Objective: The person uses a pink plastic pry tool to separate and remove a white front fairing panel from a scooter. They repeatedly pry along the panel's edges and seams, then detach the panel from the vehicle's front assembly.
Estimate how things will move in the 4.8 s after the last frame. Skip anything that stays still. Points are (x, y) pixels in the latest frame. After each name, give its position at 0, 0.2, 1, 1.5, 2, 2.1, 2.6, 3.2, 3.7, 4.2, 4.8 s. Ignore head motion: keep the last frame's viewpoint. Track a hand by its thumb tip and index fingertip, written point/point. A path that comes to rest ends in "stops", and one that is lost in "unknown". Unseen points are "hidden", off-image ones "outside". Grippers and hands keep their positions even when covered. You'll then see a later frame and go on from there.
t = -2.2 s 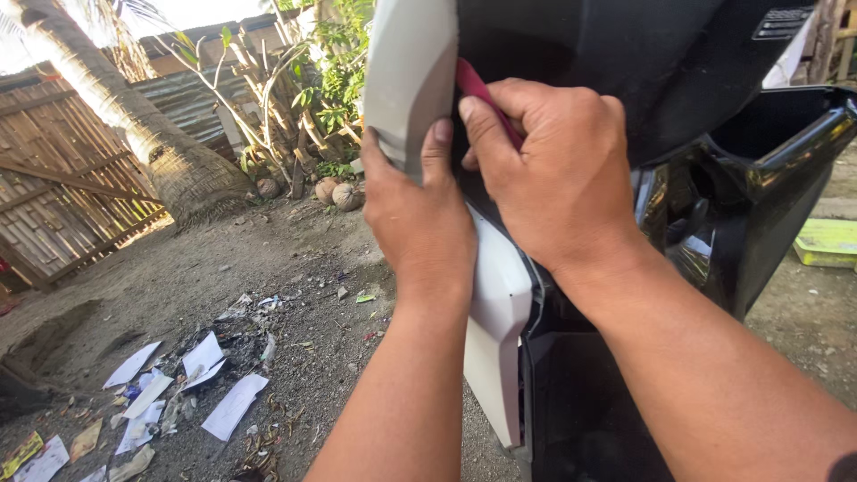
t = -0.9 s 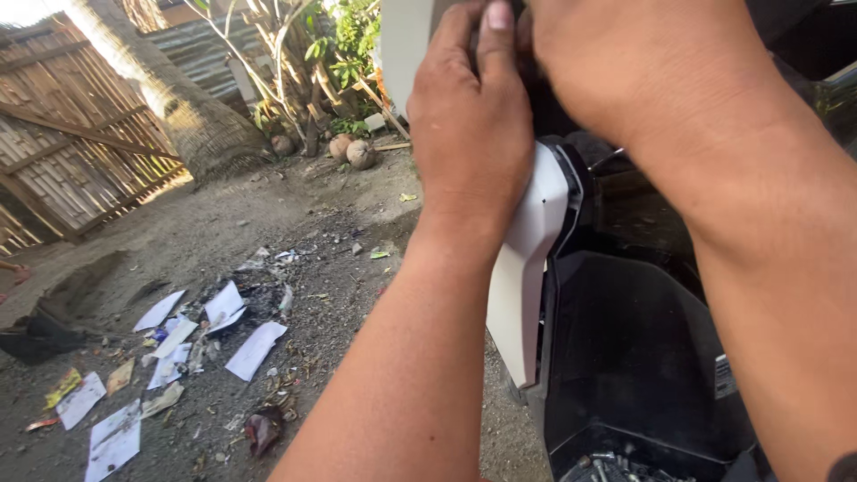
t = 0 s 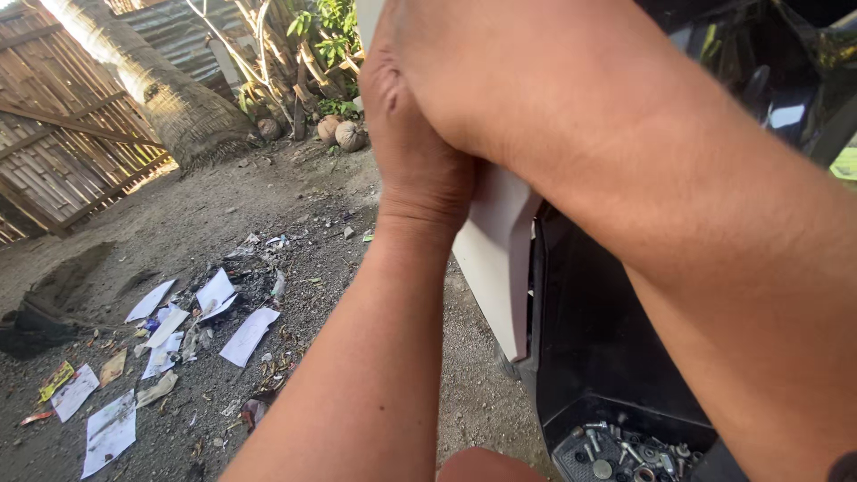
pink plastic pry tool: hidden hidden (523, 44) (518, 13) outside (491, 3) (479, 4) outside outside outside outside
left hand: (475, 22)/(470, 3) (503, 1)/outside outside (471, 26)/(471, 9) outside outside outside outside outside (444, 11)/outside outside
right hand: (465, 57)/(474, 56) (454, 52)/(459, 58) outside/(497, 19) outside outside/(524, 15) (489, 6)/(504, 38) (462, 2)/(481, 27) outside outside/(432, 2) outside outside/(444, 11)

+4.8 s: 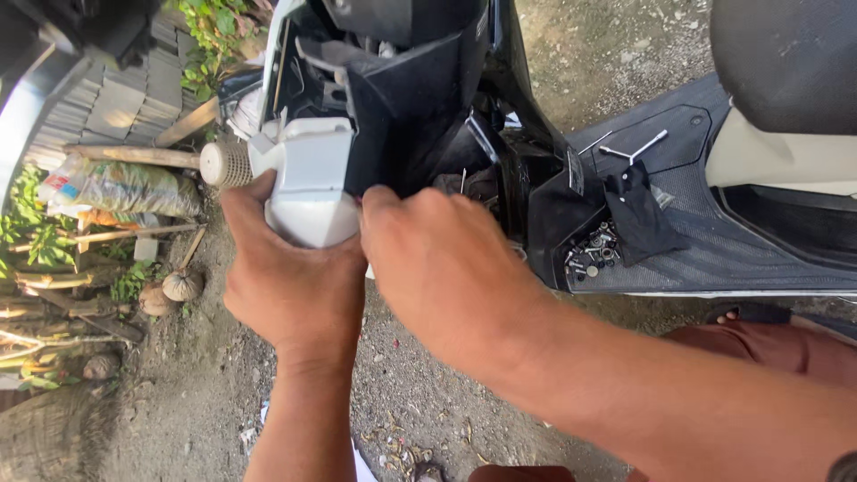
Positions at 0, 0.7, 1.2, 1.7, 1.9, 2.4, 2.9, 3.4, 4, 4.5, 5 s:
pink plastic pry tool: (417, 205) (455, 224) (461, 195) (411, 221) (417, 223) (414, 183) (389, 193) (379, 186) (362, 191) (424, 229) (389, 243)
left hand: (365, 209)/(272, 184) (379, 232)/(288, 184) (376, 225)/(290, 145) (386, 211)/(292, 154) (388, 219)/(299, 159) (390, 219)/(299, 153) (387, 213)/(296, 153) (389, 207)/(293, 166) (377, 205)/(282, 170) (386, 216)/(282, 173) (375, 218)/(285, 183)
right hand: (391, 236)/(400, 233) (444, 194)/(427, 218) (452, 188)/(465, 179) (429, 240)/(431, 220) (449, 222)/(409, 194) (419, 199)/(406, 189) (405, 204)/(407, 195) (386, 202)/(401, 208) (374, 215)/(394, 214) (391, 199)/(381, 238) (381, 211)/(393, 239)

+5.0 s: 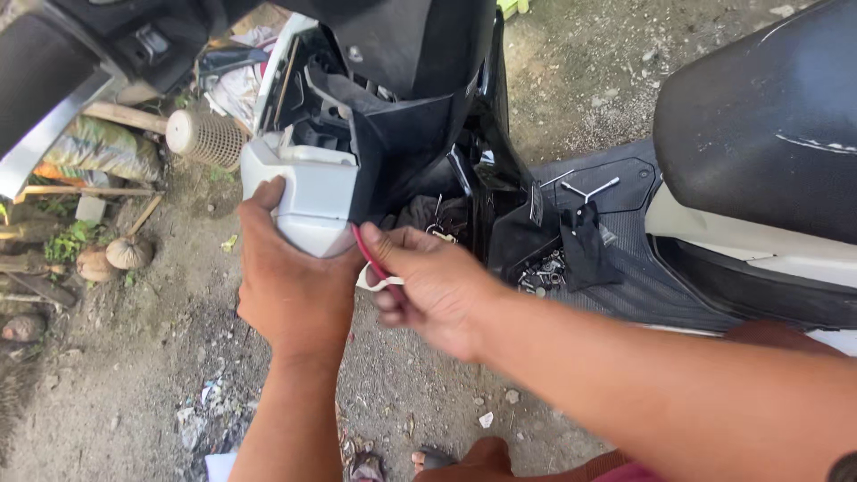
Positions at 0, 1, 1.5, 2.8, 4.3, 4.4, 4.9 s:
pink plastic pry tool: (372, 257) (416, 235) (376, 238) (354, 244) (431, 251) (411, 268) (421, 278)
left hand: (361, 232)/(277, 192) (374, 240)/(274, 190) (369, 245)/(284, 197) (313, 281)/(320, 269) (252, 226)/(320, 215) (251, 224)/(320, 215) (260, 274)/(351, 263)
right hand: (368, 227)/(377, 254) (406, 249)/(403, 254) (399, 253)/(390, 238) (385, 266)/(387, 246) (416, 283)/(423, 255) (428, 300)/(424, 263) (435, 300)/(418, 265)

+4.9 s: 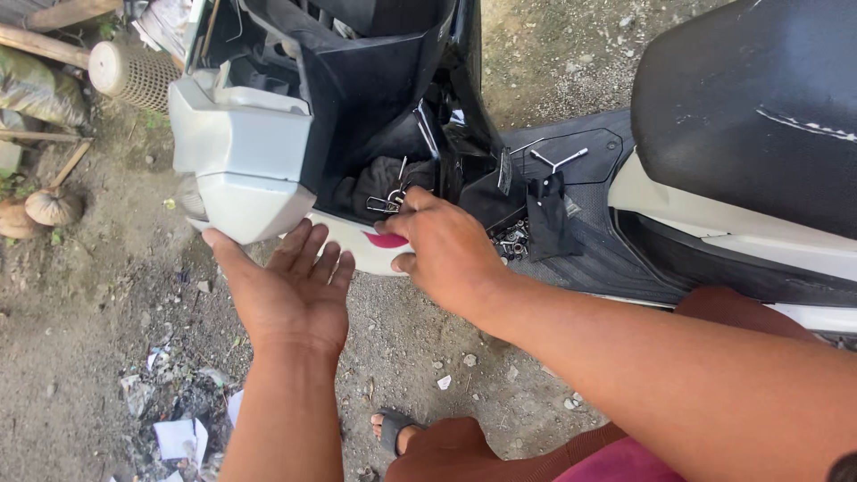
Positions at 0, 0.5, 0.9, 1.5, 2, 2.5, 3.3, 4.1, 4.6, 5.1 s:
pink plastic pry tool: (388, 240) (380, 100) (381, 113) (317, 112) (338, 108) (383, 154) (326, 167) (305, 154) (384, 153) (396, 147)
left hand: (202, 229)/(312, 221) (186, 160)/(279, 157) (194, 158)/(281, 153) (198, 167)/(290, 166) (184, 160)/(262, 153) (173, 161)/(254, 155) (174, 146)/(254, 136) (174, 137)/(269, 139) (166, 140)/(261, 152) (173, 162)/(247, 145)
right hand: (402, 264)/(385, 226) (325, 123)/(345, 169) (309, 145)/(322, 147) (304, 192)/(250, 95) (337, 176)/(285, 97) (359, 149)/(338, 146) (328, 186)/(343, 170) (349, 194)/(338, 165) (381, 184)/(393, 213) (375, 168)/(390, 154)

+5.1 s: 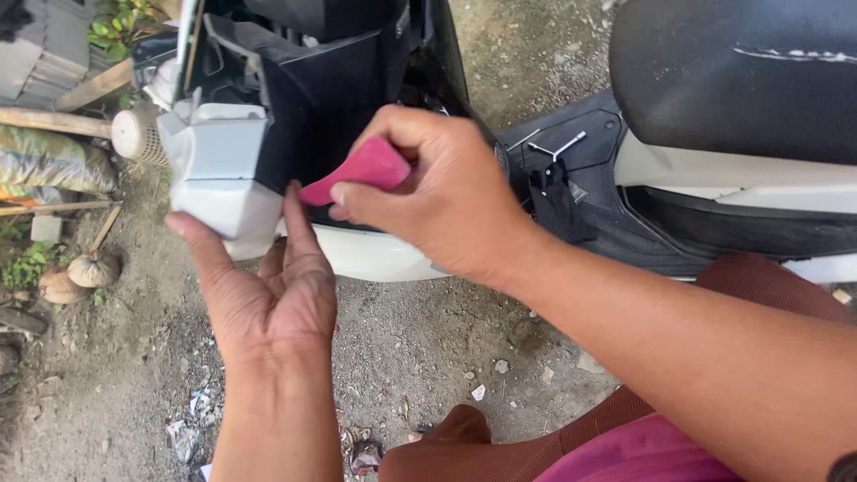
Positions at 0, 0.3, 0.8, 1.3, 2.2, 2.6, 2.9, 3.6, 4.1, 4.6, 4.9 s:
pink plastic pry tool: (356, 171) (350, 172) (308, 202) (304, 179) (295, 181) (299, 191) (296, 194) (283, 197) (295, 197) (287, 199) (279, 198)
left hand: (161, 217)/(234, 193) (154, 216)/(249, 200) (160, 219)/(271, 217) (163, 207)/(263, 200) (160, 201)/(259, 203) (171, 199)/(252, 198) (165, 207)/(257, 208) (154, 216)/(253, 204) (140, 232)/(239, 207) (153, 227)/(243, 202) (154, 225)/(248, 204)
right hand: (339, 194)/(352, 179) (342, 192)/(342, 161) (326, 221)/(333, 205) (306, 201)/(302, 187) (310, 189)/(331, 194) (313, 197)/(313, 194) (292, 203)/(313, 204) (300, 213)/(312, 215) (321, 209)/(316, 198) (309, 225)/(313, 217) (299, 223)/(314, 223)

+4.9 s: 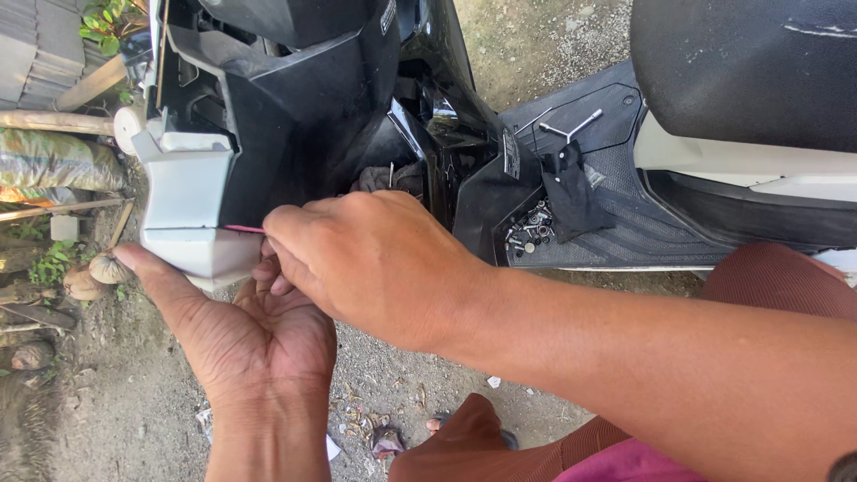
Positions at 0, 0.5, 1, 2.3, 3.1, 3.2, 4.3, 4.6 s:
pink plastic pry tool: (248, 229) (246, 220) (243, 210) (228, 244) (261, 238) (254, 237) stops
left hand: (107, 261)/(224, 220) (105, 236)/(223, 199) (91, 218)/(221, 196) (78, 237)/(187, 203) (104, 229)/(224, 214) (102, 226)/(223, 212) (104, 212)/(218, 195) (96, 224)/(208, 200)
right hand: (272, 257)/(292, 253) (251, 266)/(261, 254) (258, 227)/(279, 225) (222, 262)/(252, 258) (311, 260)/(316, 252) (306, 256)/(301, 241) (272, 257)/(281, 260) (278, 248)/(294, 244)

